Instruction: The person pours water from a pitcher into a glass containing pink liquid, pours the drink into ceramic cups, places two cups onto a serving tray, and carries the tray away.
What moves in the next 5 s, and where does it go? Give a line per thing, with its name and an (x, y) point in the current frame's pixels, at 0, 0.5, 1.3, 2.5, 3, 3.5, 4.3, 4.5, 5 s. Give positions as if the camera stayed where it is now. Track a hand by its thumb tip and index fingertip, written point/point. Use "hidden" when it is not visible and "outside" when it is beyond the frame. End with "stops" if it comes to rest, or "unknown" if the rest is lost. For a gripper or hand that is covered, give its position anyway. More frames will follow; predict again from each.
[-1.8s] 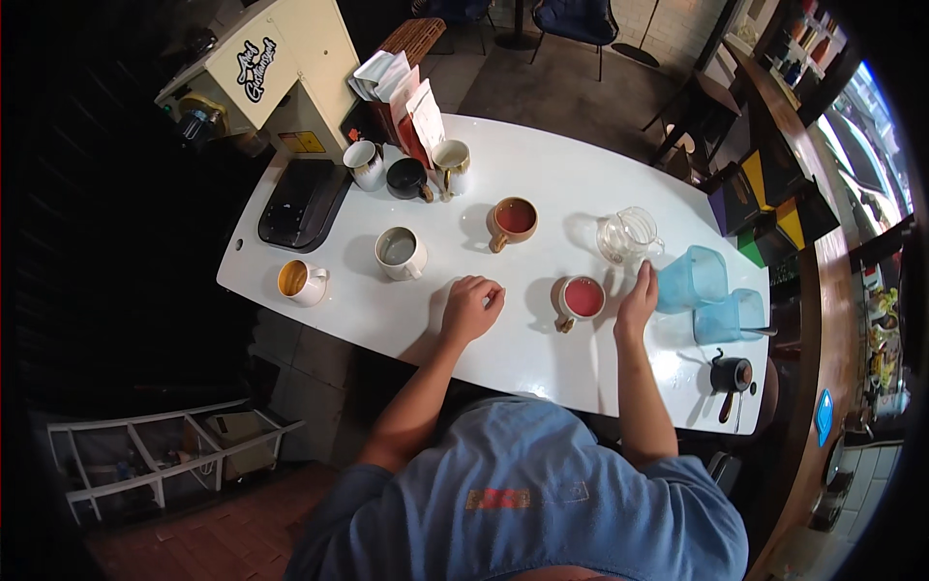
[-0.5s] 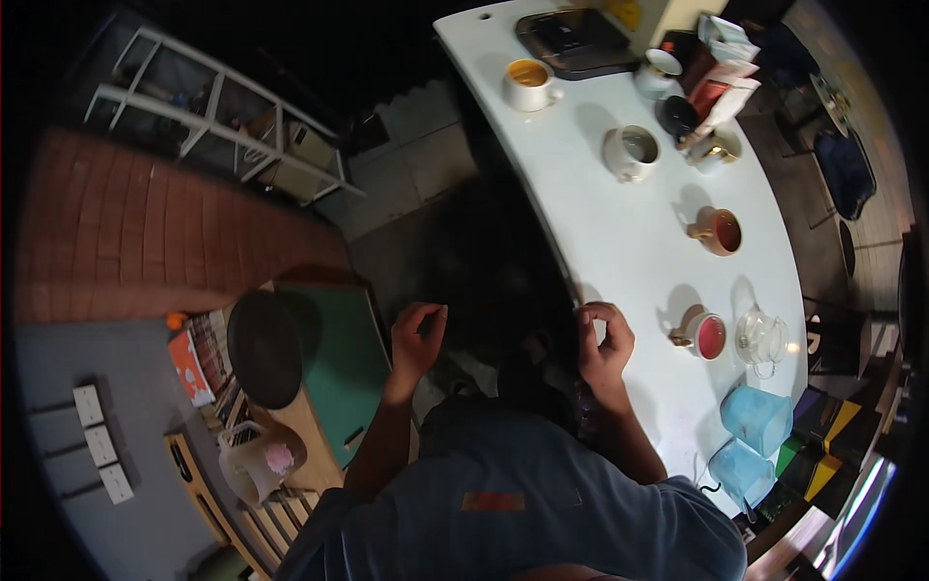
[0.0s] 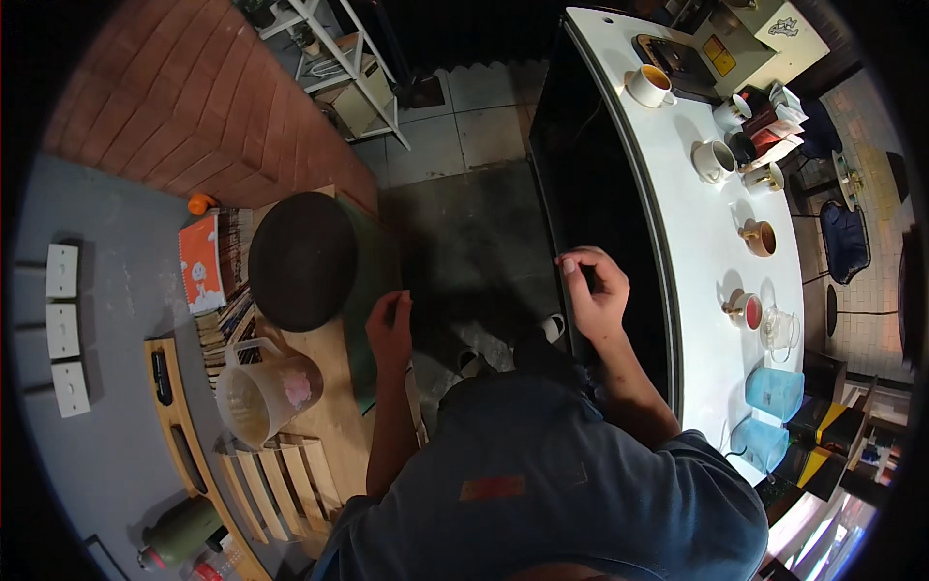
round dark serving tray: (302, 261) (302, 261) (312, 266) (543, 307) (643, 267) (671, 249) stops
left hand: (406, 293)/(406, 291) (335, 309)/(338, 306) (351, 438)/(357, 431) (441, 258)/(439, 240) (561, 201)/(557, 194) (622, 178)/(620, 177) (625, 172)/(616, 167) (615, 172)/(611, 172) (601, 194)/(591, 187)
right hand: (567, 257)/(566, 255) (471, 231)/(474, 216) (356, 237)/(360, 230) (640, 334)/(638, 311) (687, 315)/(695, 303) (685, 321)/(701, 316) (724, 318)/(716, 324) (735, 316)/(715, 312) (736, 315)/(721, 311)

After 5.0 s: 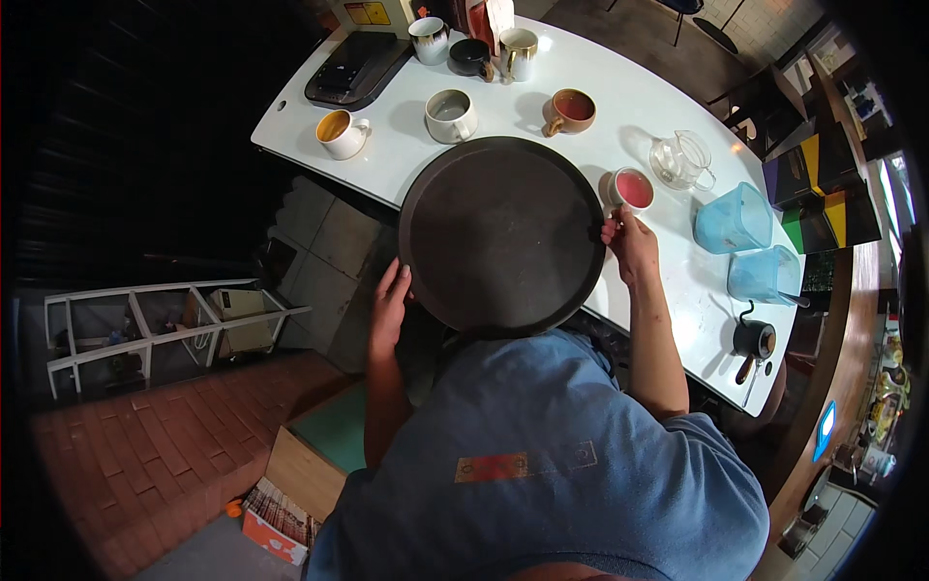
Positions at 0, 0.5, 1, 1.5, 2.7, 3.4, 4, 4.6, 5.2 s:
round dark serving tray: (502, 237) (511, 229) (527, 226) (528, 225) (523, 227) (540, 210) (544, 207) (541, 207) (537, 205)
white ceramic cup with pink drink: (630, 190) (600, 179) (575, 193) (577, 188) (577, 188) (577, 188) (577, 188) (577, 188) (599, 184)
brown ceramic cup with pink drink: (570, 112) (570, 112) (570, 112) (570, 112) (578, 104) (555, 86) (518, 194) (513, 197) (504, 196)
left hand: (406, 265)/(402, 255) (421, 250)/(415, 236) (436, 242)/(430, 231) (435, 241)/(432, 230) (461, 284)/(438, 257) (469, 258)/(451, 232) (473, 252)/(454, 226) (467, 252)/(449, 228) (463, 224)/(436, 222)
right hand: (625, 199)/(609, 209) (597, 199)/(582, 214) (574, 214)/(565, 231) (582, 114)/(565, 120) (547, 102)/(549, 100) (556, 103)/(547, 116) (529, 214)/(525, 229) (570, 209)/(580, 222) (614, 180)/(623, 161)

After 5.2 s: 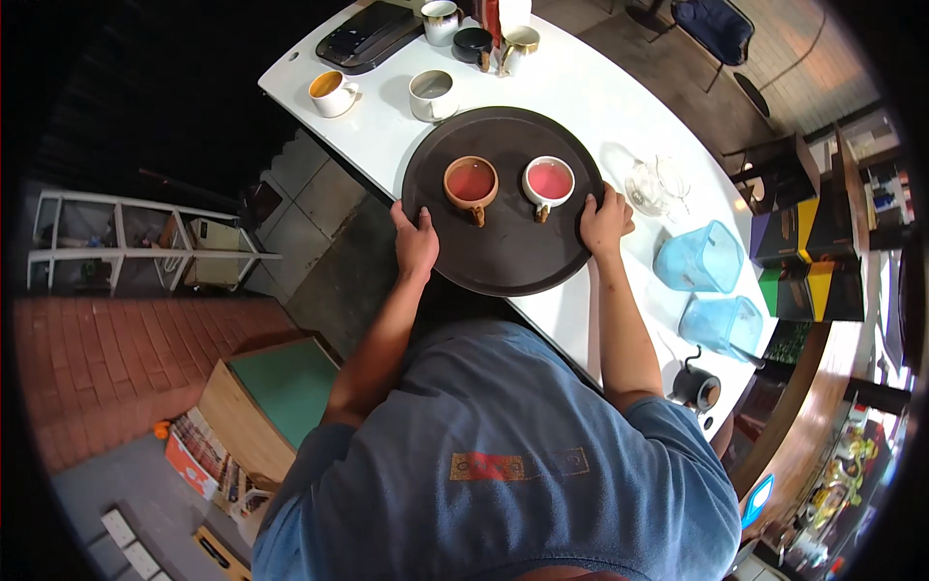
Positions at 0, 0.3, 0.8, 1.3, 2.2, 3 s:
round dark serving tray: (502, 200) (496, 213) (400, 234) (249, 236) (197, 116) (230, 44)
white ceramic cup with pink drink: (549, 183) (541, 194) (364, 196) (142, 218) (144, 71) (189, 14)
brown ceramic cup with pink drink: (470, 183) (461, 198) (347, 238) (213, 248) (169, 126) (216, 39)
left hand: (423, 202)/(400, 194) (415, 223)/(393, 213) (314, 274)/(301, 264) (206, 280)/(199, 279) (162, 156)/(161, 155) (208, 49)/(214, 45)
right hand: (590, 195)/(604, 178) (590, 203)/(597, 183) (510, 183)/(510, 167) (324, 166)/(332, 141) (247, 64)/(256, 54) (259, 36)/(278, 26)

